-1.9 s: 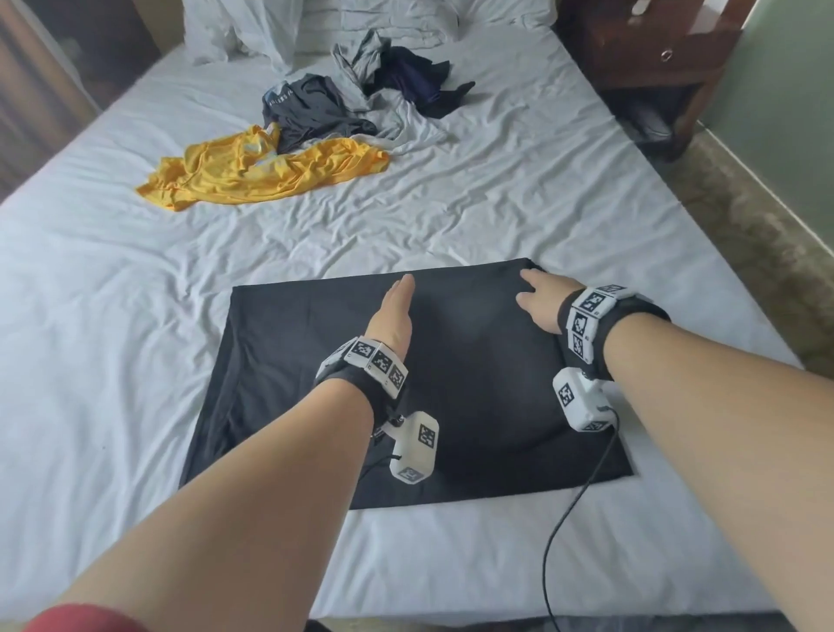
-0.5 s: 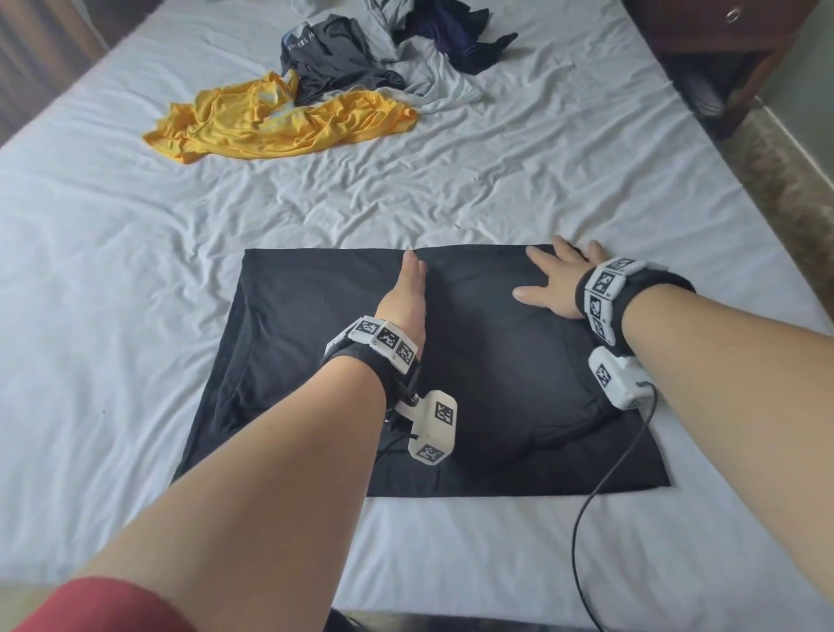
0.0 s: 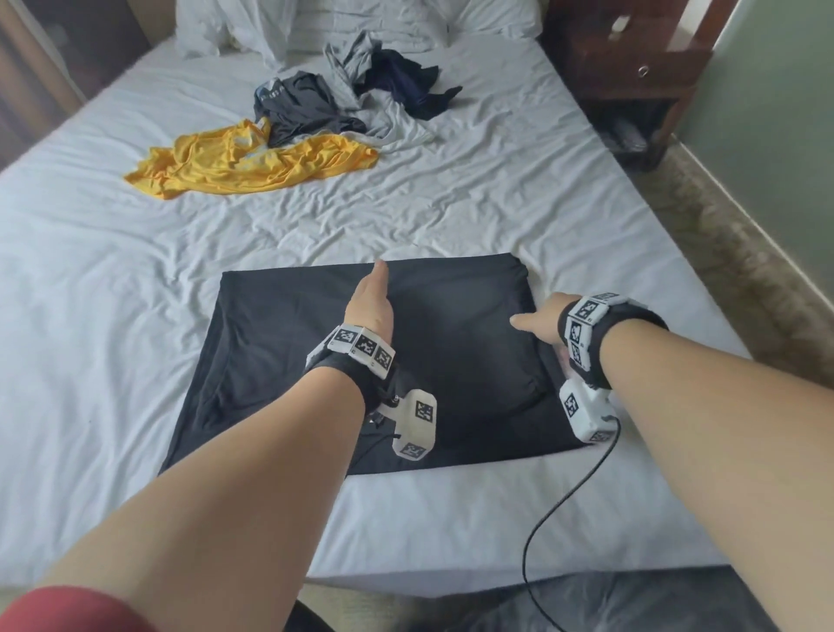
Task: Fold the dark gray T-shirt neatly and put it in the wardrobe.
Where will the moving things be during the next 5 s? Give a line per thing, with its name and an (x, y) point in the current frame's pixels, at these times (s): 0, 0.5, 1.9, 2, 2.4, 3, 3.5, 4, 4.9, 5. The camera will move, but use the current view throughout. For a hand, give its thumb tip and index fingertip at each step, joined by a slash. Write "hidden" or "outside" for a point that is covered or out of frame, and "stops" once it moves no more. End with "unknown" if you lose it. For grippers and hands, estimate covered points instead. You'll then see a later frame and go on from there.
dark gray T-shirt: (391, 361) (369, 362) (278, 366) (272, 368) (274, 376) (283, 375) (261, 357) (360, 395) (400, 400) (402, 398)
right hand: (516, 317)/(551, 324) (514, 367)/(536, 368) (303, 373)/(319, 345) (305, 381)/(319, 347) (269, 301)/(286, 307) (239, 279)/(252, 278) (306, 221)/(313, 208) (547, 300)/(556, 248) (472, 330)/(481, 328) (471, 329)/(481, 327)

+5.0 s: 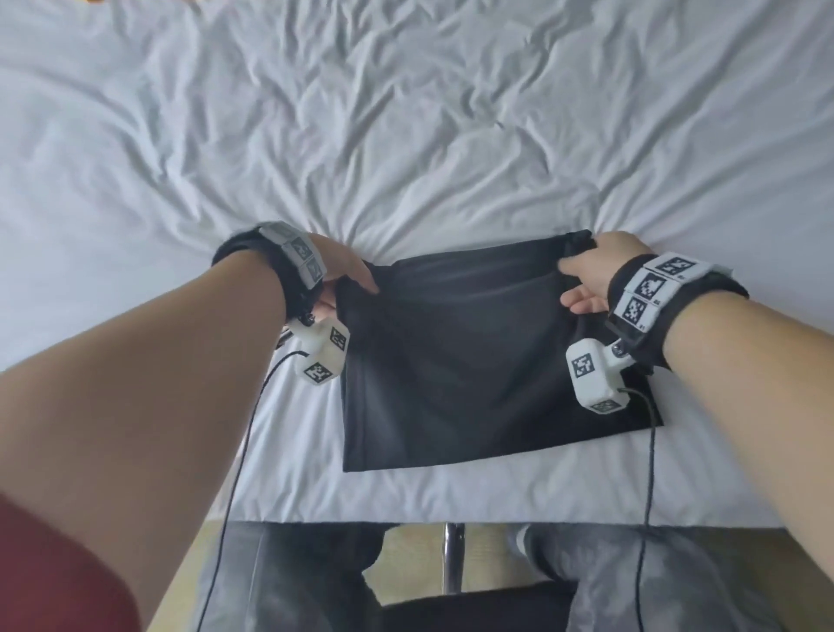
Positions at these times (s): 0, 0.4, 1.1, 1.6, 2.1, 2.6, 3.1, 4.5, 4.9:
right hand: (562, 263)/(571, 254) (596, 256)/(594, 255) unknown

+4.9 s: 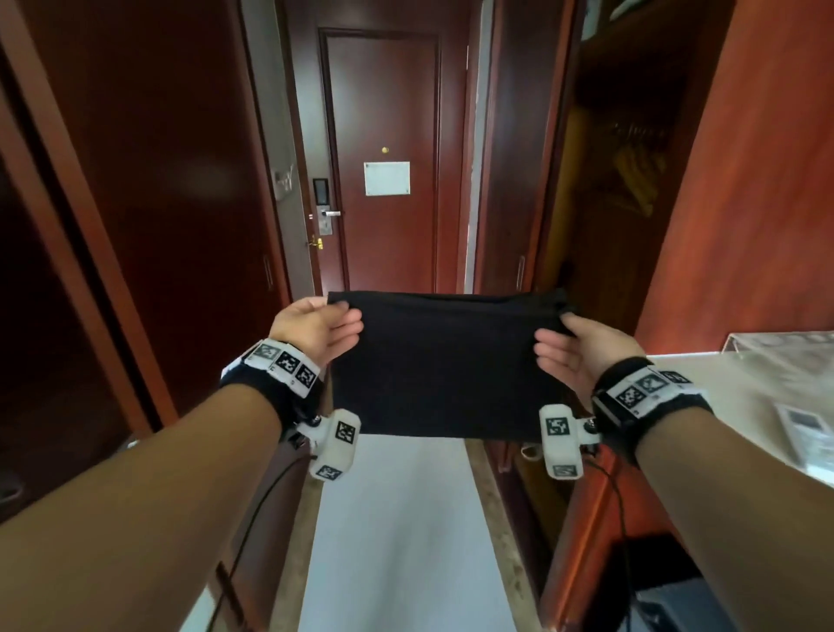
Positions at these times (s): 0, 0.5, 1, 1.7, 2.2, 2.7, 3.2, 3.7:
dark gray T-shirt: (446, 365) (469, 189) (534, 57) outside outside outside outside outside
left hand: (347, 302)/(341, 302) (405, 178)/(406, 153) (490, 72)/(480, 8) outside outside outside outside outside
right hand: (565, 312)/(556, 318) (568, 148)/(565, 151) outside outside outside outside outside outside

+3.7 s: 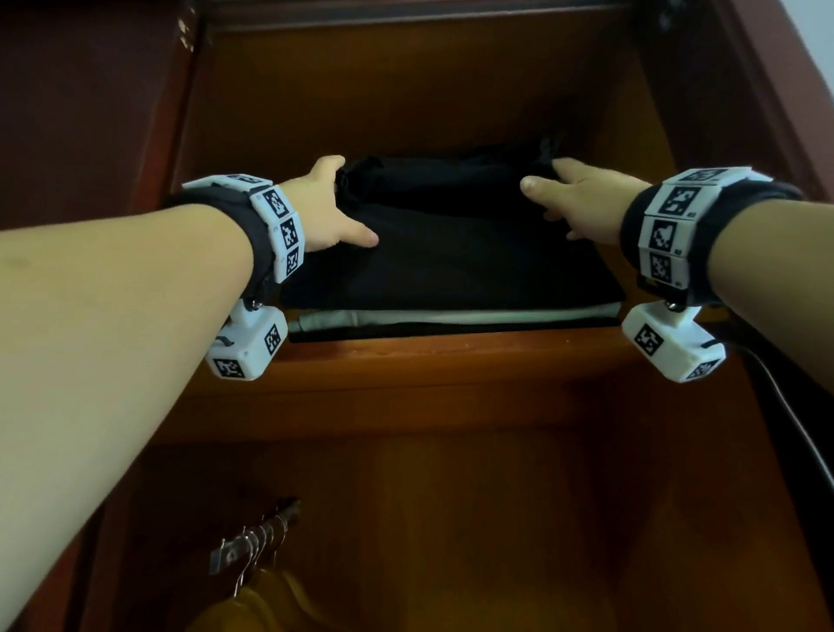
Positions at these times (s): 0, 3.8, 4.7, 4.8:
dark gray T-shirt: (450, 241) (571, 292) (474, 298) (473, 299)
left hand: (382, 246)/(338, 165) (567, 310)/(556, 308) (373, 326)/(348, 320) (364, 326)/(341, 325)
right hand: (505, 174)/(544, 171) (609, 276)/(600, 277) (611, 309)/(595, 283) (613, 308)/(605, 283)

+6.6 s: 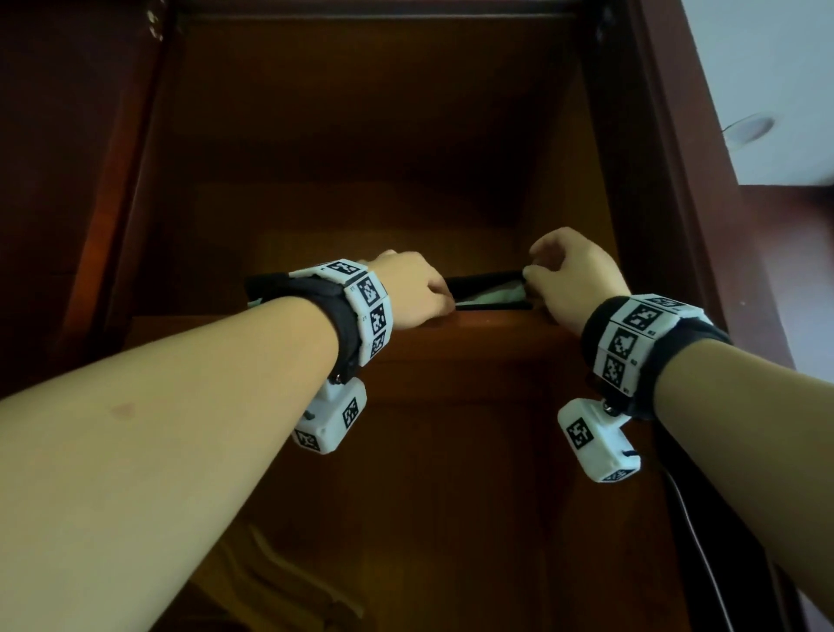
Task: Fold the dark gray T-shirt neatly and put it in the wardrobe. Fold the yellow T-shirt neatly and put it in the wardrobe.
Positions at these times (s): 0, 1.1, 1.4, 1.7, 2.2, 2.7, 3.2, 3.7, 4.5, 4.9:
dark gray T-shirt: (459, 283) (365, 278) (343, 276) (350, 277) (359, 267) (359, 267) hidden hidden hidden hidden
left hand: (456, 295)/(457, 303) (283, 306)/(278, 300) (345, 338)/(365, 300) (365, 338)/(368, 300) (406, 290)/(388, 235) outside/(818, 154) unknown
right hand: (534, 263)/(532, 249) (514, 303)/(500, 281) (491, 328)/(472, 294) (485, 333)/(471, 294) (558, 285)/(562, 245) outside unknown

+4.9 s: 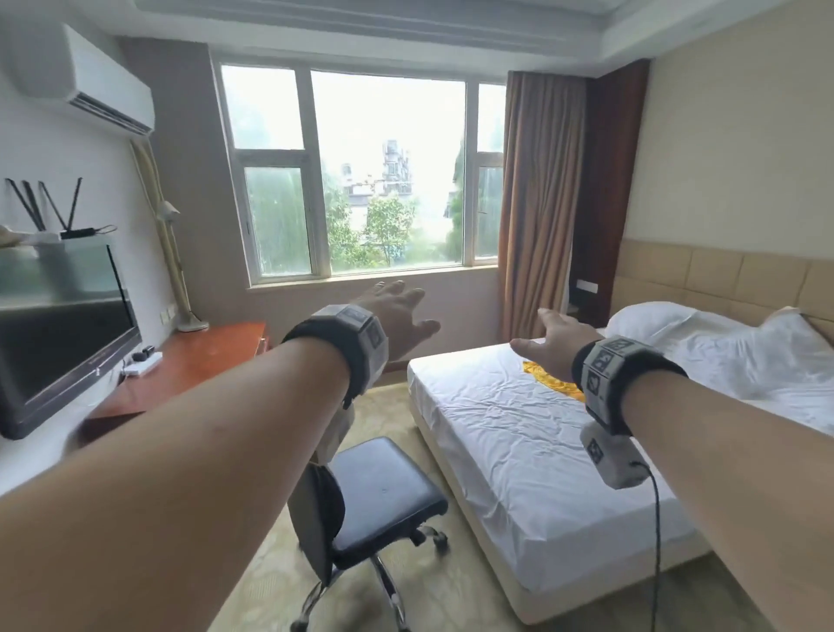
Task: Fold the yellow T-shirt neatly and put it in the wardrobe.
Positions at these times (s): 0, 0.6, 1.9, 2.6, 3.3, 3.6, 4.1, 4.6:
left hand: (439, 323)/(423, 287) (462, 298)/(456, 285) (516, 279)/(519, 270) (521, 339)/(525, 340) (535, 377)/(535, 379) (552, 384)/(548, 390) stops
right hand: (513, 339)/(546, 310) (532, 328)/(556, 319) (564, 297)/(577, 296) (549, 358)/(561, 363) (559, 396)/(575, 385) (557, 404)/(575, 398) (558, 405)/(574, 400) (557, 396)/(560, 397)

